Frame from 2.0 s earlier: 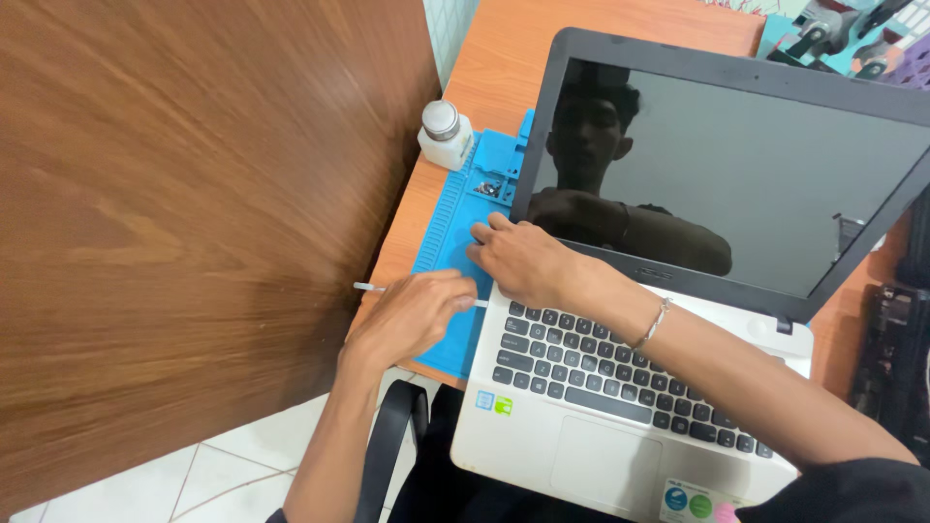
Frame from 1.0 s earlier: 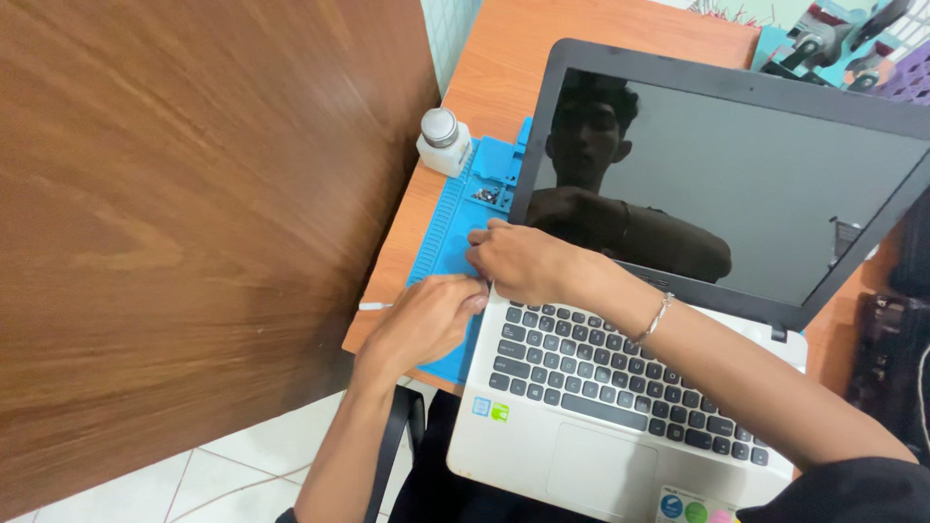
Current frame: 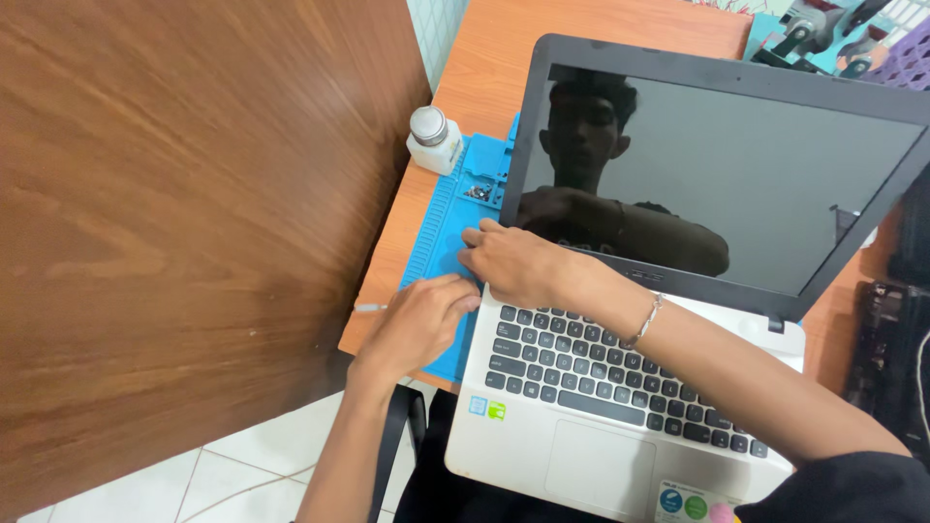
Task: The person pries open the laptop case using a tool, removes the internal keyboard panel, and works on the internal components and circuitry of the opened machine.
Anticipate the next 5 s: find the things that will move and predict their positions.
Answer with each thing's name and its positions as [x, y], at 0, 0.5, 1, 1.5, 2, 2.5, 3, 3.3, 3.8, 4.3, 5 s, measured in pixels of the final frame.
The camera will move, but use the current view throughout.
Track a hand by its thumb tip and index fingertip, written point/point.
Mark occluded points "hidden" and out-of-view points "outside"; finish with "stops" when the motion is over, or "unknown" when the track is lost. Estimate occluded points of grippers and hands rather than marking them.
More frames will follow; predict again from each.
thin metal pry tool: [418, 304] [398, 349] [398, 349] [409, 340] [411, 324] [414, 337] [414, 329] [418, 331] [422, 320] [399, 377] [401, 362]
left hand: [471, 300]/[471, 304] [448, 328]/[437, 340] [453, 325]/[435, 342] [466, 312]/[453, 329] [467, 316]/[447, 327] [464, 315]/[460, 330] [463, 316]/[460, 328] [470, 306]/[466, 316] [478, 308]/[475, 312] [459, 346]/[445, 360] [468, 342]/[455, 355]
right hand: [500, 282]/[483, 271] [503, 280]/[481, 264] [503, 283]/[479, 260] [504, 287]/[482, 267] [505, 289]/[484, 274] [509, 288]/[491, 280] [514, 284]/[489, 278] [513, 287]/[495, 282] [505, 290]/[487, 275] [503, 292]/[493, 286] [504, 291]/[493, 288]

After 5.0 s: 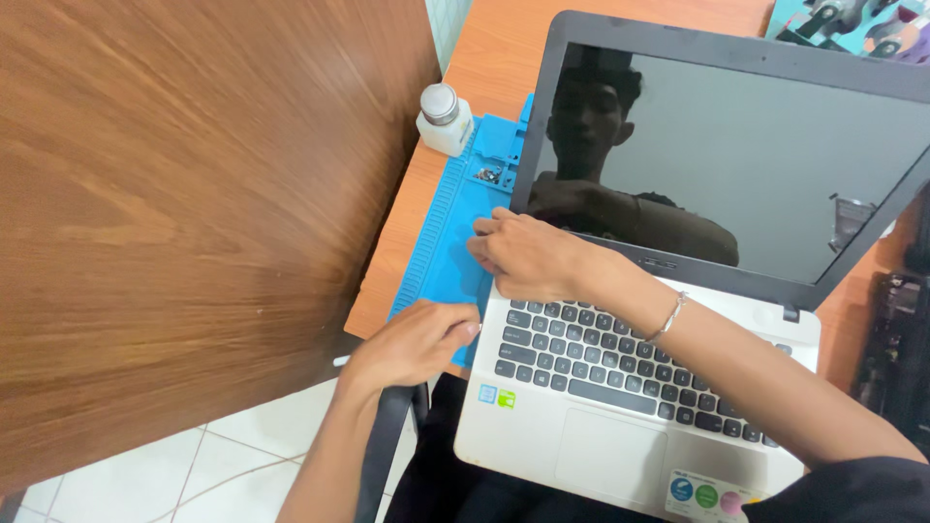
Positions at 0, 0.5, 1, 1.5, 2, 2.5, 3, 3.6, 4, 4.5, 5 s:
thin metal pry tool: [407, 344] [407, 319] [411, 316] [401, 341] [402, 364] [403, 375] [410, 359] [413, 344] [408, 382] [401, 359] [391, 399]
left hand: [475, 326]/[461, 338] [461, 323]/[441, 324] [452, 315]/[453, 324] [435, 340]/[448, 336] [440, 348]/[438, 348] [443, 349]/[441, 354] [456, 331]/[453, 338] [459, 331]/[461, 336] [449, 359]/[445, 368] [451, 352]/[442, 362] [447, 374]/[437, 387]
right hand: [513, 275]/[503, 272] [512, 275]/[498, 270] [510, 276]/[498, 271] [510, 273]/[495, 269] [511, 273]/[496, 270] [512, 269]/[501, 267] [509, 269]/[501, 268] [501, 265]/[505, 269] [498, 262]/[506, 263] [510, 264]/[502, 269] [508, 265]/[504, 265]

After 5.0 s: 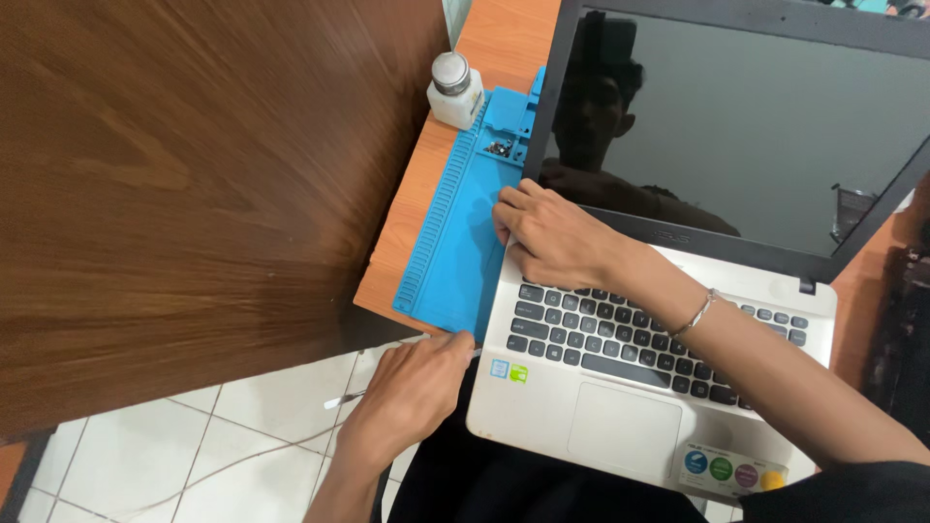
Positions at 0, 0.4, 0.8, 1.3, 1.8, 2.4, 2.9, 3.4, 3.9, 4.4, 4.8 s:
silver and black ASUS laptop: [671, 254] [671, 254] [671, 254] [720, 276] [714, 286] [702, 277] [695, 266] [692, 262] [693, 264] [682, 289] [660, 329]
thin metal pry tool: [403, 378] [419, 354] [411, 362] [494, 268] [517, 263] [529, 237] [534, 215] [561, 140] [555, 151] [527, 217] [573, 205]
left hand: [460, 354]/[448, 367] [468, 350]/[464, 358] [450, 347]/[439, 360] [513, 265]/[508, 266] [541, 262]/[523, 262] [559, 240]/[538, 245] [568, 216]/[545, 219] [587, 140]/[574, 125] [587, 144]/[580, 135] [527, 117]/[561, 160] [528, 188]/[522, 196]
right hand: [524, 246]/[520, 245] [525, 245]/[524, 243] [542, 255]/[510, 233] [639, 295]/[621, 255] [866, 336]/[927, 306] [850, 336]/[886, 313] [866, 328]/[887, 304] outside/[929, 249] outside outside outside/[918, 358]

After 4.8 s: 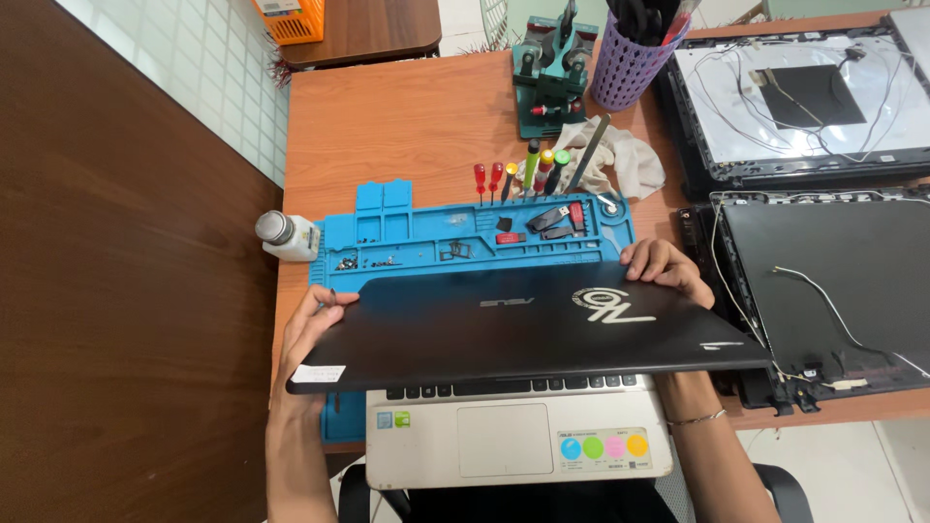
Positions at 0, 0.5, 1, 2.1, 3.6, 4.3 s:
thin metal pry tool: [363, 309] [398, 277] [433, 244] [493, 225] [497, 206] [497, 204]
left hand: [332, 309]/[335, 314] [339, 297]/[356, 307] [427, 250]/[459, 238] [477, 236]/[476, 229] [449, 219]/[443, 212] [443, 211]/[442, 209]
right hand: [670, 277]/[660, 283] [654, 280]/[637, 275] [592, 245]/[582, 233] [550, 214]/[546, 220] [559, 218]/[556, 203] [560, 218]/[556, 206]

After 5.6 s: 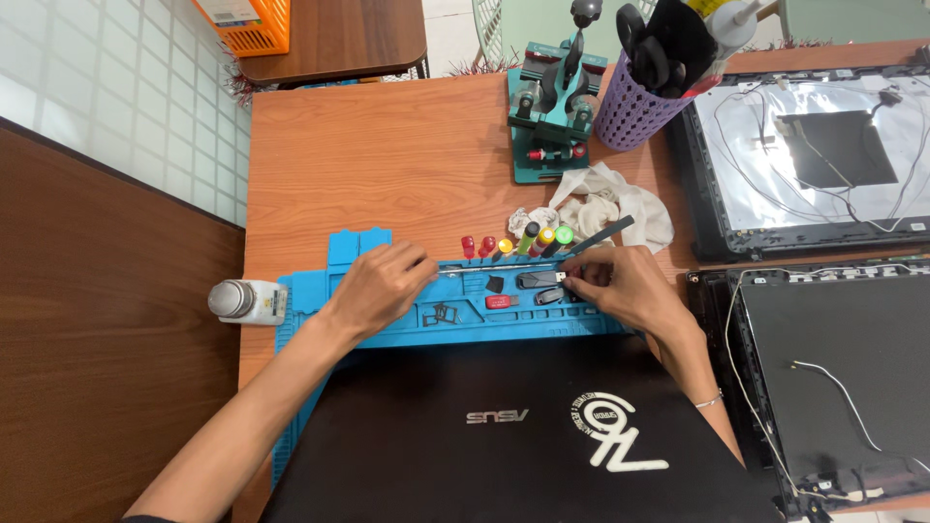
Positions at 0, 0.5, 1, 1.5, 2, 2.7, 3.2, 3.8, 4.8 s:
thin metal pry tool: [491, 267] [493, 267] [494, 267] [493, 267] [493, 269] [492, 271] [490, 270] [503, 290] [503, 290]
flat dark metal strip tool: [602, 235] [602, 235] [602, 241] [578, 234] [588, 230] [589, 238] [590, 243] [611, 262] [611, 262]
left hand: [431, 278]/[426, 274] [429, 278]/[425, 273] [433, 277]/[428, 274] [427, 280]/[427, 275] [425, 281]/[426, 274] [426, 283]/[426, 275] [418, 288]/[417, 278] [390, 434]/[387, 418] outside
right hand: [569, 284]/[569, 270] [576, 281]/[578, 266] [579, 263]/[598, 262] [570, 256]/[575, 247] [572, 256]/[577, 248] [574, 261]/[573, 251] [575, 268]/[574, 235] [645, 322]/[638, 284] [587, 465]/[610, 429]

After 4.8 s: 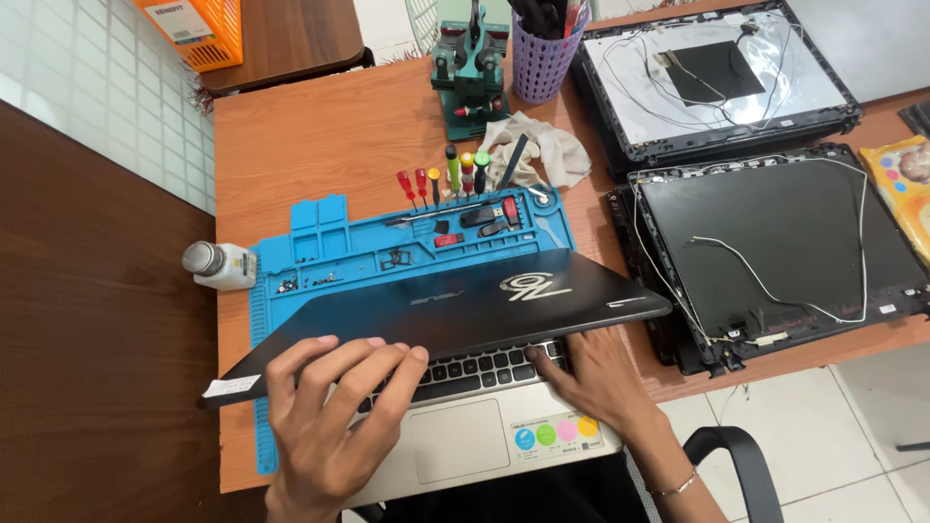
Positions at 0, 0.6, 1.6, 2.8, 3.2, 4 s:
silver and black ASUS laptop: [450, 349] [449, 288] [439, 279] [446, 285] [445, 284] [444, 292]
left hand: [413, 369]/[420, 358] [396, 214]/[392, 208] [348, 153]/[358, 125] [335, 327]/[305, 332] [331, 327]/[308, 329] [330, 333]/[299, 331]
right hand: [534, 356]/[555, 331] [528, 351]/[553, 279] [540, 327]/[569, 267] [548, 295]/[579, 274] stops

